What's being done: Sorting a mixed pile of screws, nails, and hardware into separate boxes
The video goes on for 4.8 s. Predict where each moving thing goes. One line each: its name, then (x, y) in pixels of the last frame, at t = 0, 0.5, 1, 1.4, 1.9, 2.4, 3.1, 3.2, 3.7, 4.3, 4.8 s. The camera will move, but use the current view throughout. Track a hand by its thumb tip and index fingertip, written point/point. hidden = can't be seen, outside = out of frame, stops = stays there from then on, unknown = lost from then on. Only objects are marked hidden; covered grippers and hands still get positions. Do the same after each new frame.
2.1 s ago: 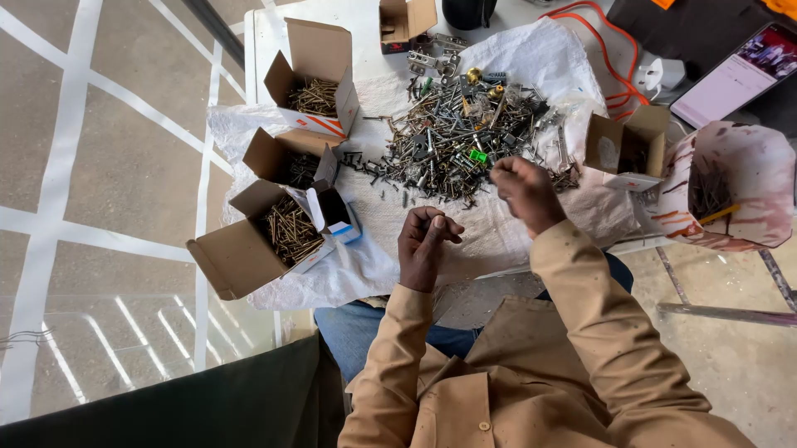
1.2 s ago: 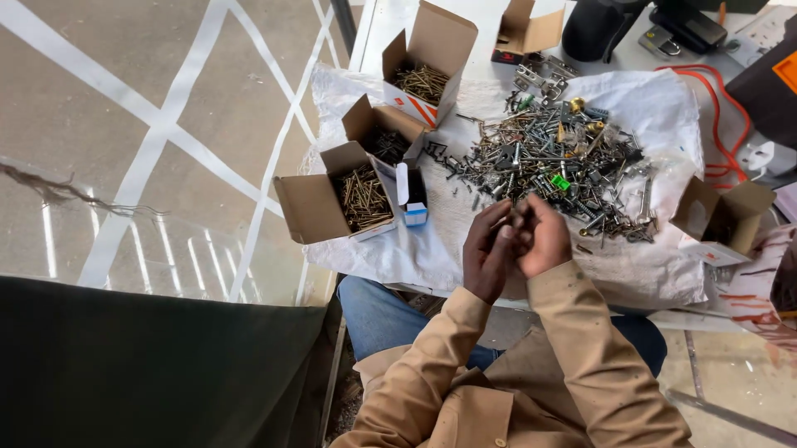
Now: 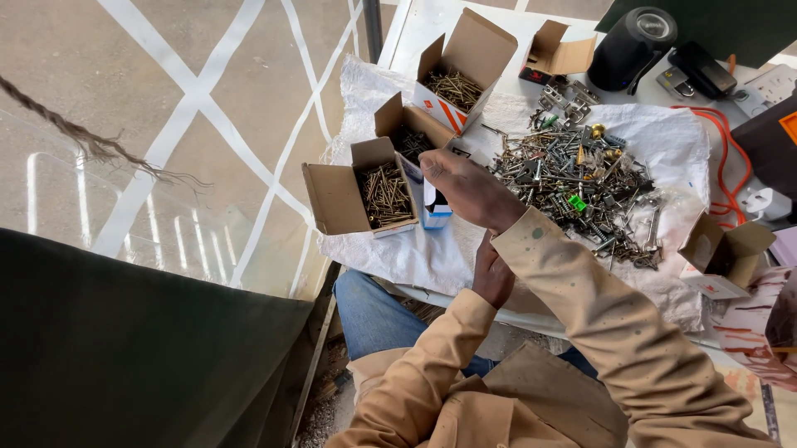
bunch of thin nails: hidden hidden (556, 265) (556, 272) (554, 272) (553, 274) (560, 276) (560, 276) (552, 247) (537, 243) (542, 255)
left hand: (508, 229)/(506, 213) (511, 243)/(508, 235) (575, 263)/(567, 261) (574, 269)/(568, 266) (572, 270)/(570, 267) (572, 269)/(571, 268) (576, 273)/(576, 271) (577, 274)/(577, 271) (553, 248)/(550, 241) (534, 240)/(532, 236) (536, 247)/(532, 244)
right hand: (421, 157)/(418, 157) (507, 160)/(496, 166) (632, 271)/(640, 255) (613, 259)/(618, 261) (623, 246)/(632, 241) (623, 230)/(626, 226) (610, 224)/(612, 226) (614, 227)/(616, 229) (557, 252)/(552, 246) (557, 248)/(548, 258) (559, 248)/(548, 256)

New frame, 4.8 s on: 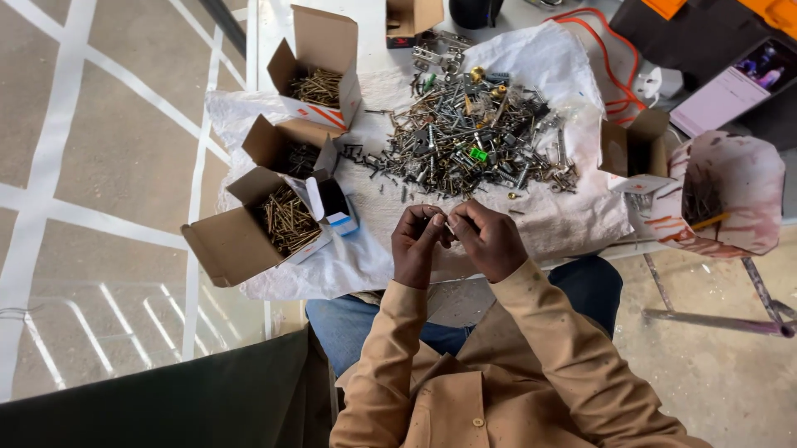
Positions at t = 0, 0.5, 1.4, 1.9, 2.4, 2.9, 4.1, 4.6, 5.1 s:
bunch of thin nails: (445, 224) (442, 222) (424, 228) stops
left hand: (439, 217)/(437, 214) (436, 217)/(436, 214) (419, 218)/(414, 219) (426, 222)/(418, 223) (429, 221)/(421, 223) (427, 217)/(422, 221) (417, 220)/(420, 217) stops
right hand: (452, 214)/(447, 224) (455, 215)/(450, 228) (448, 234)/(455, 227) (445, 225)/(454, 223) (478, 187)/(485, 183) (430, 228)/(429, 233) (411, 166)/(422, 131) (429, 201)/(420, 169) (481, 135)/(493, 110)

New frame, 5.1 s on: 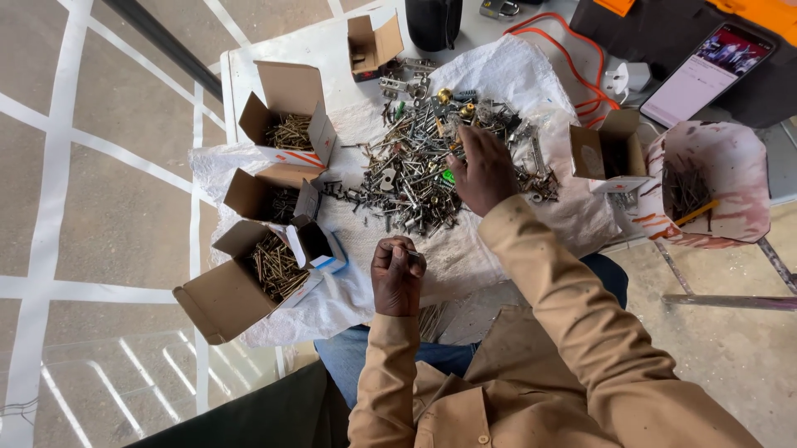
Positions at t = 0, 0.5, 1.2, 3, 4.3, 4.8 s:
green plastic piece: (448, 177) (448, 177) (448, 177) (448, 177) (458, 176) (464, 164)
short yellow pencil: hidden (440, 155) (405, 159) stops
right hand: (449, 157)/(457, 131) (413, 192)/(407, 173) (402, 211)/(392, 191) unknown

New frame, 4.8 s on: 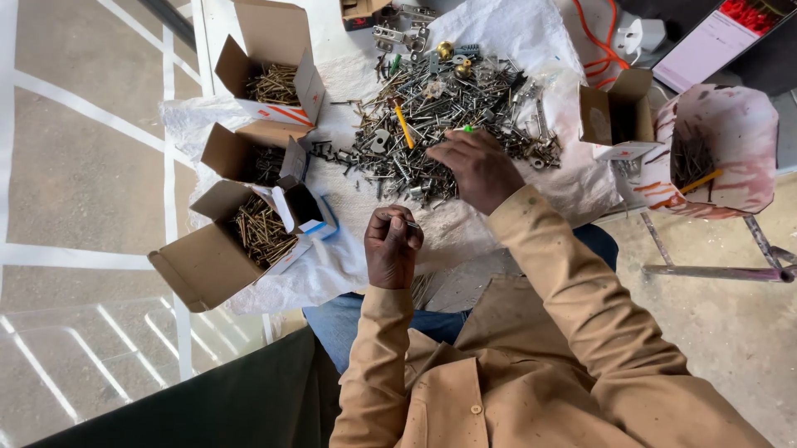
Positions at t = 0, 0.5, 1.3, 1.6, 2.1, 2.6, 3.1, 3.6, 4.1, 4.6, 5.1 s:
bunch of thin nails: (406, 223) (407, 222) (405, 223) (406, 227) (409, 222) (409, 220) (310, 265) hidden hidden hidden hidden
left hand: (398, 218)/(399, 217) (398, 216)/(399, 215) (398, 217)/(400, 217) (400, 219)/(401, 217) (404, 218)/(404, 217) (405, 219)/(400, 224) (312, 258)/(313, 261) (195, 235)/(191, 238) (391, 217)/(388, 211) (382, 192)/(377, 183) (389, 194)/(384, 181)
right hand: (450, 161)/(432, 154) (441, 179)/(439, 171) (450, 166)/(447, 154) (410, 181)/(403, 168) (422, 176)/(420, 176) (407, 222)/(406, 221) (443, 197)/(446, 192) stops

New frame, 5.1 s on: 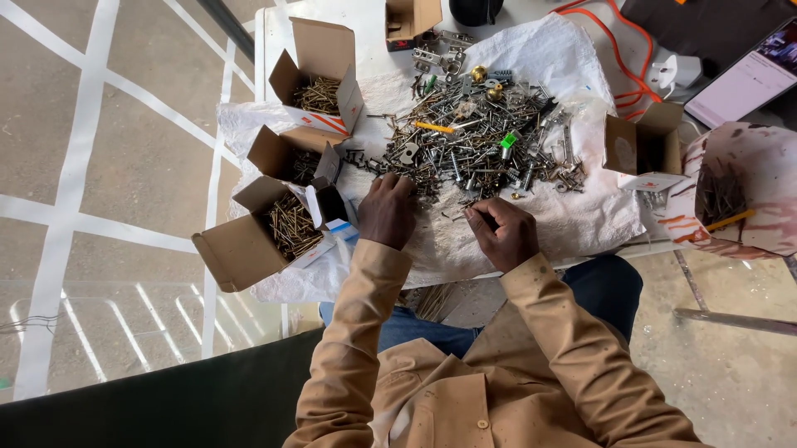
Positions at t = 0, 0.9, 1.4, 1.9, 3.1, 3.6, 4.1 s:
left hand: (414, 205)/(410, 192) (444, 204)/(438, 200) (417, 184)/(411, 183) (401, 181)/(399, 183) (394, 187)/(397, 188) (411, 198)/(408, 204) (396, 206)/(398, 199)
right hand: (468, 208)/(470, 212) (481, 208)/(480, 215) (477, 209)/(476, 214) (540, 174)/(545, 174) (491, 176)/(492, 169) (491, 193)/(491, 186) (473, 178)/(471, 165)

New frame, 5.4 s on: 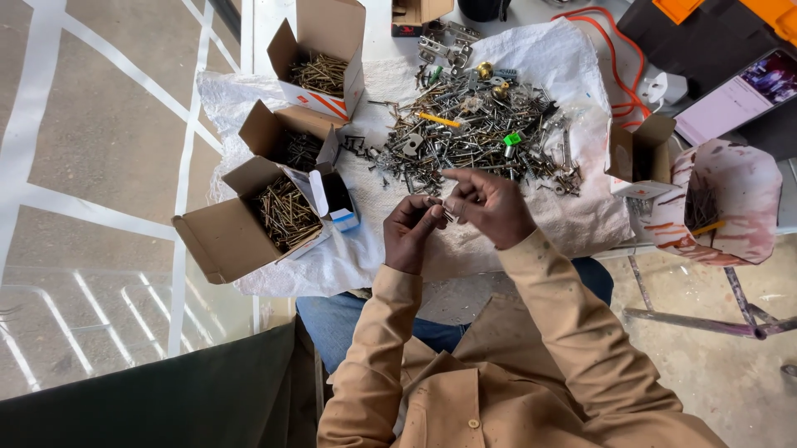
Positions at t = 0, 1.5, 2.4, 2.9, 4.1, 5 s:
left hand: (440, 205)/(437, 202) (428, 202)/(424, 200) (427, 202)/(426, 198) (428, 201)/(428, 197) (419, 201)/(422, 198) (433, 207)/(434, 208)
right hand: (451, 198)/(445, 172) (435, 165)/(435, 162) (434, 203)/(435, 202) (455, 176)/(458, 173) (461, 230)/(465, 216) (443, 208)/(445, 197)

